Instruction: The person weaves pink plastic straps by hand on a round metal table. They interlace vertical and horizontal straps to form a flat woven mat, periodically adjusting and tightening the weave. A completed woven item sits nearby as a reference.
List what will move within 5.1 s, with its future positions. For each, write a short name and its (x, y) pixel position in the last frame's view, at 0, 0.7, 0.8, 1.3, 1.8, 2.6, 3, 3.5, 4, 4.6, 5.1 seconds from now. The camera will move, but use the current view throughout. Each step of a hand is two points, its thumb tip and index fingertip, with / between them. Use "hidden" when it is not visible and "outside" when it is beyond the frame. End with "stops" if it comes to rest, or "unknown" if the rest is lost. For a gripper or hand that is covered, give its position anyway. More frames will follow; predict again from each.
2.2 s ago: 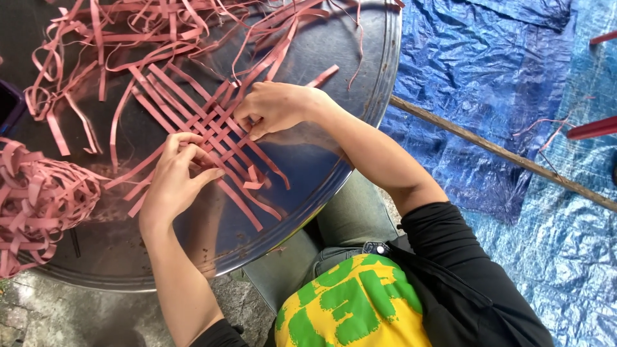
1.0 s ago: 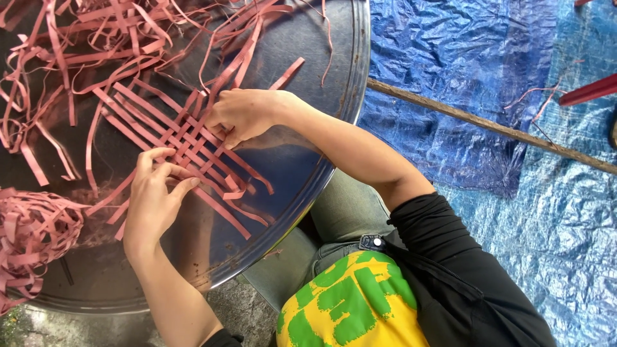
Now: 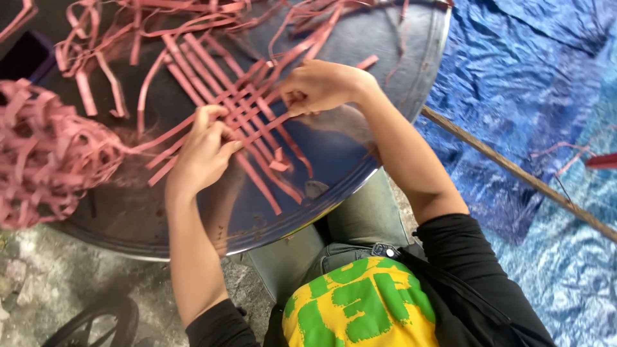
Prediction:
left hand: (240, 141)/(232, 145) (242, 139)/(239, 146) (240, 138)/(234, 137) (241, 138)/(235, 117) (244, 141)/(230, 106) (237, 149)/(225, 101) (226, 157)/(231, 105) (189, 99)/(233, 117) (232, 120)/(236, 112) (241, 157)/(243, 107) (241, 141)/(244, 101)
right hand: (292, 114)/(304, 105) (278, 119)/(285, 111) (274, 120)/(287, 110) (281, 119)/(292, 112) (274, 114)/(283, 109) (280, 110)/(273, 113) (282, 101)/(281, 102) (291, 94)/(292, 101) (288, 109)/(292, 100) stops

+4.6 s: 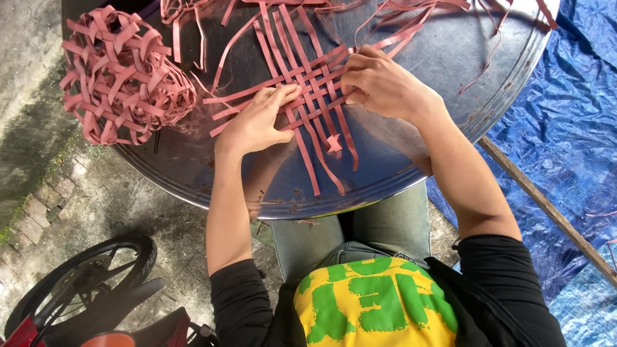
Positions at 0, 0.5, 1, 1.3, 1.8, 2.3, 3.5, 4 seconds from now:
left hand: (285, 135)/(299, 87) (287, 120)/(301, 82) (298, 125)/(303, 81) (291, 122)/(301, 79) (278, 120)/(297, 86) (292, 114)/(298, 83) (295, 109)/(298, 80) (293, 108)/(296, 79)
right hand: (344, 98)/(349, 94) (343, 103)/(348, 94) (342, 100)/(346, 89) (338, 99)/(345, 88) (335, 92)/(343, 93) (332, 90)/(333, 77) (328, 87)/(319, 61) (324, 90)/(313, 61)

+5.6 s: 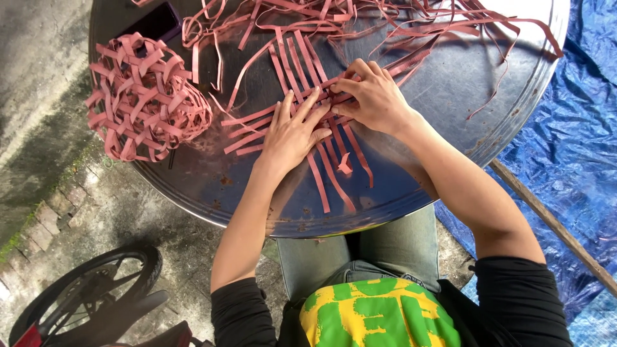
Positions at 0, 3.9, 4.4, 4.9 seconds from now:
left hand: (329, 132)/(328, 105) (331, 133)/(333, 104) (326, 127)/(324, 92) (277, 111)/(275, 75)

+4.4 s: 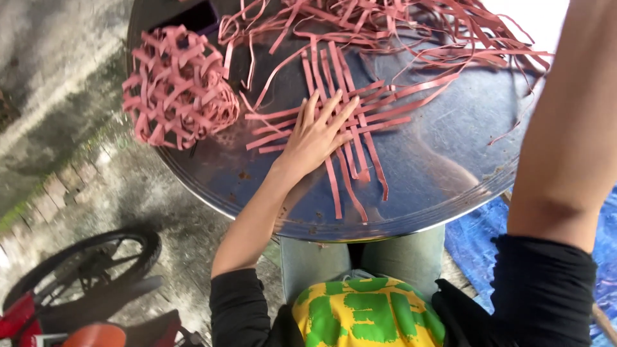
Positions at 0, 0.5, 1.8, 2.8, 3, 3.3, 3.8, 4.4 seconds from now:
long pink plastic strap: hidden (334, 48) (445, 75) (311, 104) (312, 107) (325, 104) (346, 108) (349, 99)
left hand: (353, 136)/(356, 102) (317, 115)/(321, 81) (350, 114)/(358, 109) (286, 100)/(288, 77) (256, 93)/(261, 77) (253, 90)/(272, 91) (277, 113)/(288, 129) (262, 98)/(277, 115)
right hand: (393, 22)/outside (355, 119)/(356, 101) (351, 122)/(345, 96) (348, 130)/(373, 142) (360, 131)/(375, 137) (370, 114)/(400, 130) (386, 111)/(381, 119) (404, 84)/(392, 97)

